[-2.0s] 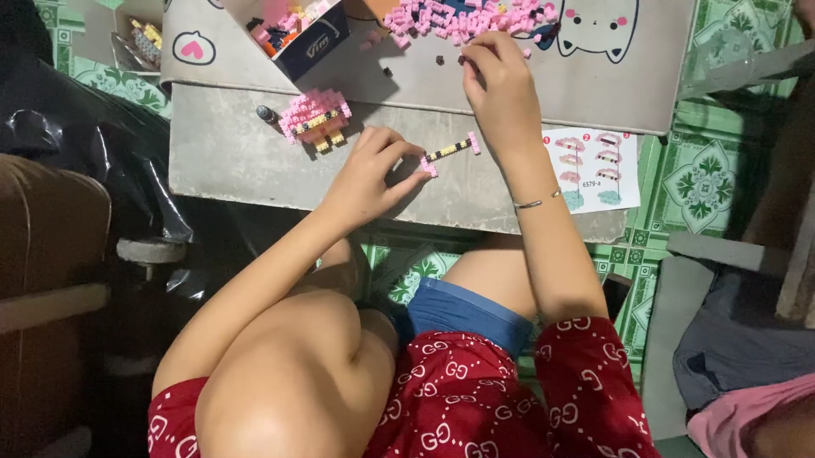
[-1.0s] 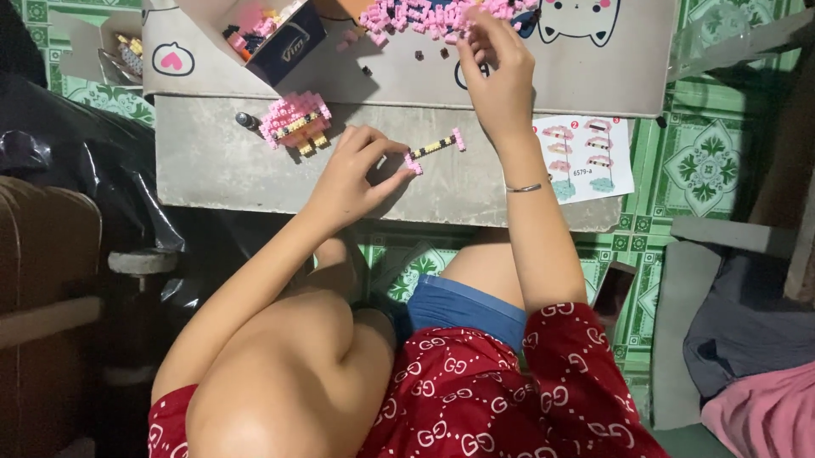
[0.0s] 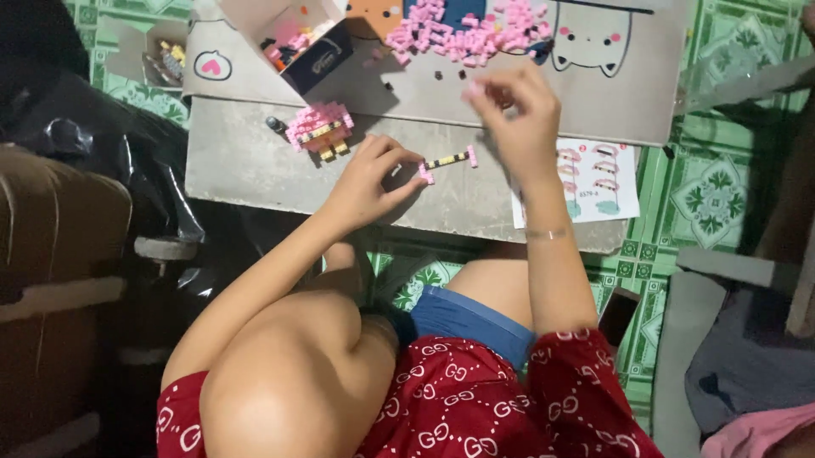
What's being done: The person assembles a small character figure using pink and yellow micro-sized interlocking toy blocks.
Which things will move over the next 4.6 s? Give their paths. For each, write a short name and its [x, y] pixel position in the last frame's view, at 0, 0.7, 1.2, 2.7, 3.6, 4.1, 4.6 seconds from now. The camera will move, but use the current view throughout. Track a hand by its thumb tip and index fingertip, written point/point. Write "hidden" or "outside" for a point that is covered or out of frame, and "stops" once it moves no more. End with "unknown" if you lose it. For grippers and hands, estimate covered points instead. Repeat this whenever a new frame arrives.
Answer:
pink, yellow and black block layer: [448, 160] [447, 160] [448, 159] [420, 157] [436, 177] stops
small pink block: [474, 90] [439, 179] [434, 181] [442, 169] [455, 169] [458, 157] [456, 158]
left hand: [427, 182]/[422, 162] [424, 181]/[420, 161] [423, 182]/[420, 162] [430, 183]/[419, 173] [417, 168]/[424, 150] [427, 190]/[414, 121] [419, 186]/[420, 133]
right hand: [468, 92]/[473, 83] [445, 186]/[437, 175] [438, 185]/[432, 173] [479, 191]/[473, 186] [500, 75]/[485, 60] [458, 51]/[459, 46] [455, 72]/[452, 63]

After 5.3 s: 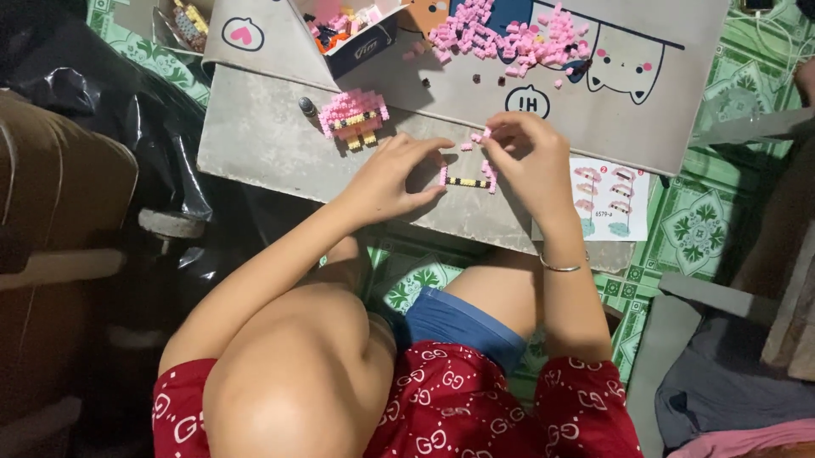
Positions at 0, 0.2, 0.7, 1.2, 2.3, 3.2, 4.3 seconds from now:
small pink block: [486, 132] [460, 158] [454, 165] [451, 169] [452, 167] hidden hidden
small pink block: [466, 146] [466, 146] [466, 146] [466, 146] [466, 146] [460, 158] [456, 165]
left hand: [440, 192]/[450, 144] [442, 191]/[452, 141] [443, 191]/[452, 138] [441, 193]/[452, 140] [445, 193]/[453, 160] [445, 191]/[446, 172] [445, 191]/[445, 175]
right hand: [483, 141]/[486, 126] [457, 170]/[454, 150] [465, 179]/[458, 155] [456, 179]/[450, 167] [489, 142]/[481, 131] [465, 166]/[466, 157] [460, 175]/[462, 164]

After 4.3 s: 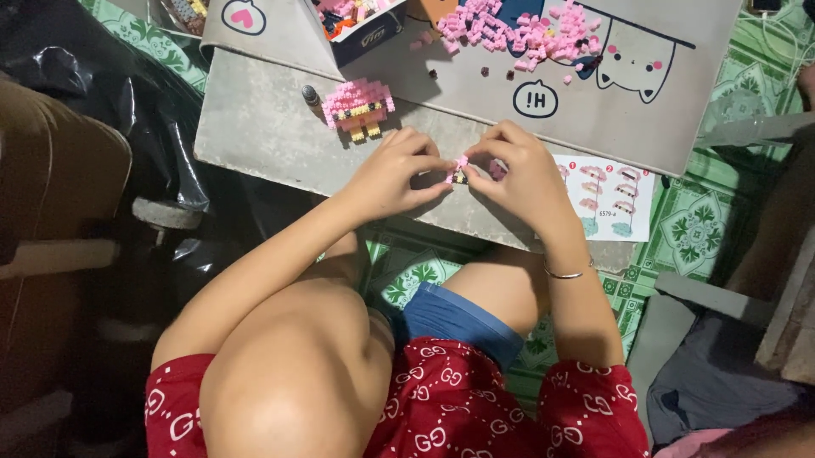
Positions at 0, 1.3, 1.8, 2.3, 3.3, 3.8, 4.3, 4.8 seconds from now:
pink, yellow and black block layer: [460, 178] [471, 178] [468, 178] [467, 178] [463, 177] [477, 178] [477, 178] [470, 176]
long pink block: hidden hidden hidden hidden hidden [530, 65] [498, 138] [480, 159]
right hand: [466, 172]/[468, 161] [481, 146]/[478, 137] [484, 150]/[478, 143] [476, 164]/[472, 159] [472, 167]/[471, 164] [536, 81]/[532, 65] [491, 146]/[494, 136] [483, 166]/[487, 162]

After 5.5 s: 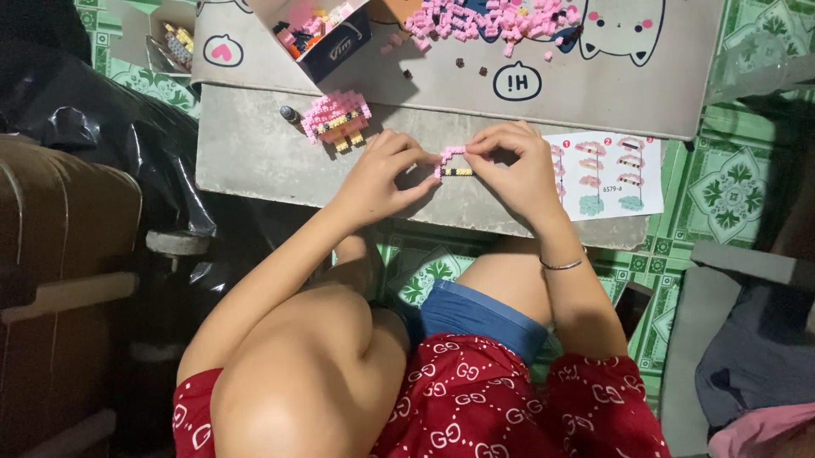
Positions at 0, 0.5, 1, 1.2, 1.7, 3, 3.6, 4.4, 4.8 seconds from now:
tiny pink block: hidden hidden hidden [504, 114] [502, 132] [498, 156] [491, 156] [475, 148] [472, 150]
left hand: [437, 181]/[437, 163] [437, 181]/[436, 163] [437, 177]/[440, 159] [447, 187]/[456, 145] [443, 183]/[450, 153] stops
right hand: [465, 157]/[466, 154] [471, 158]/[469, 160] [555, 57]/[544, 51] [509, 119]/[501, 115] [516, 141]/[508, 123] [501, 170]/[503, 153] [498, 158]/[494, 153] [481, 152]/[475, 146] [477, 152]/[472, 149]

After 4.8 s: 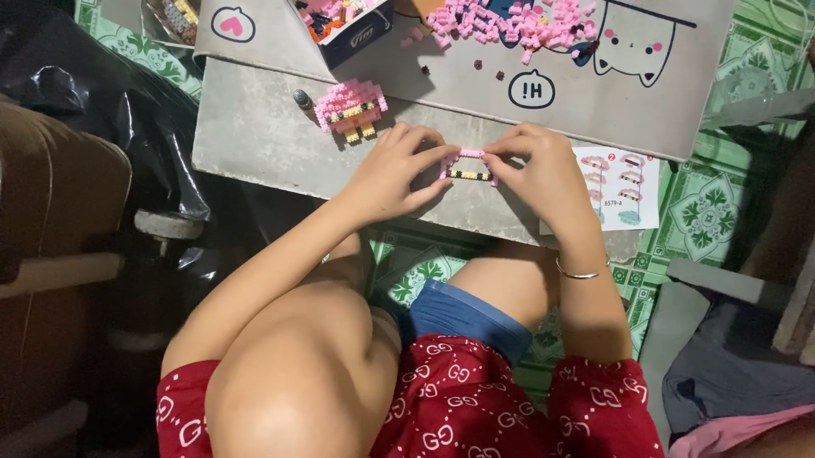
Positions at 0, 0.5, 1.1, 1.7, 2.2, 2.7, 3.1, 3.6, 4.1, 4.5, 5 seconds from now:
pink and yellow block figure: [352, 108] [352, 108] [352, 108] [352, 108] [352, 108] [352, 108] [352, 108] [352, 108] [363, 101] [379, 113] [427, 134]
left hand: [449, 183]/[456, 152] [450, 183]/[455, 151] [449, 181]/[453, 154] [450, 183]/[453, 154] [451, 181]/[453, 155] [449, 182]/[451, 155] [449, 182]/[453, 156] [451, 180]/[453, 156] [367, 118]/[366, 72] [344, 119]/[348, 101] [395, 126]/[411, 107]
right hand: [488, 157]/[483, 154] [485, 158]/[481, 155] [483, 159]/[482, 155] [484, 158]/[482, 154] [483, 161]/[480, 154] [483, 158]/[481, 152] [482, 159]/[482, 155] [503, 183]/[492, 158] [476, 197]/[493, 163] [476, 268]/[482, 246] [485, 207]/[499, 176]

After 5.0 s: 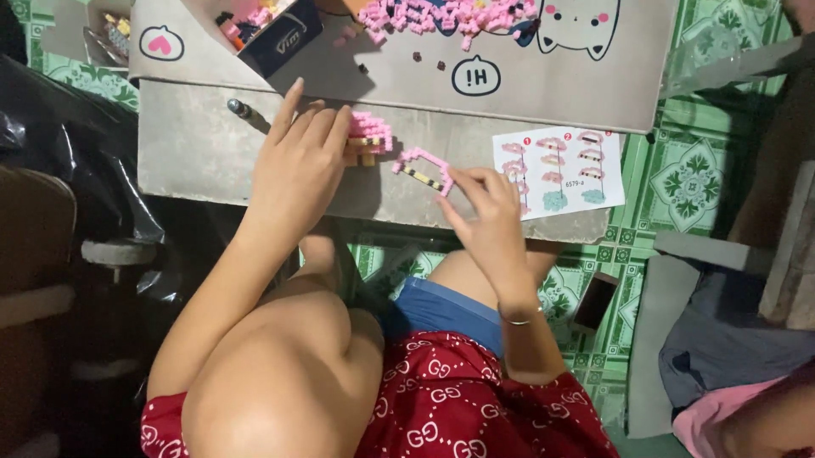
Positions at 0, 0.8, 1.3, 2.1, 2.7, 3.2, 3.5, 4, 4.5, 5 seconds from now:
pink, yellow and black block layer: [423, 172] [427, 153] [407, 150] [405, 149] [405, 146] [401, 147] [403, 178] [425, 279] [433, 338] [430, 345]
pink and yellow block figure: [367, 137] [405, 158] [407, 154] [406, 159] [405, 156] [402, 156] [405, 166] [428, 241] [445, 299] [455, 303]
left hand: [330, 133]/[345, 112] [402, 212]/[393, 136] [380, 168]/[380, 139] [409, 165]/[395, 133] [406, 162]/[393, 132] [411, 168]/[394, 143] [402, 195]/[396, 159] [416, 284]/[427, 268] [387, 352]/[437, 306] [401, 356]/[442, 302]
right hand: [438, 203]/[448, 171] [455, 176]/[468, 153] [431, 165]/[432, 147] [411, 157]/[437, 151] [406, 154]/[424, 118] [409, 150]/[409, 128] [407, 188]/[412, 163] [431, 287]/[443, 271] [450, 342]/[508, 304] [480, 336]/[518, 279]

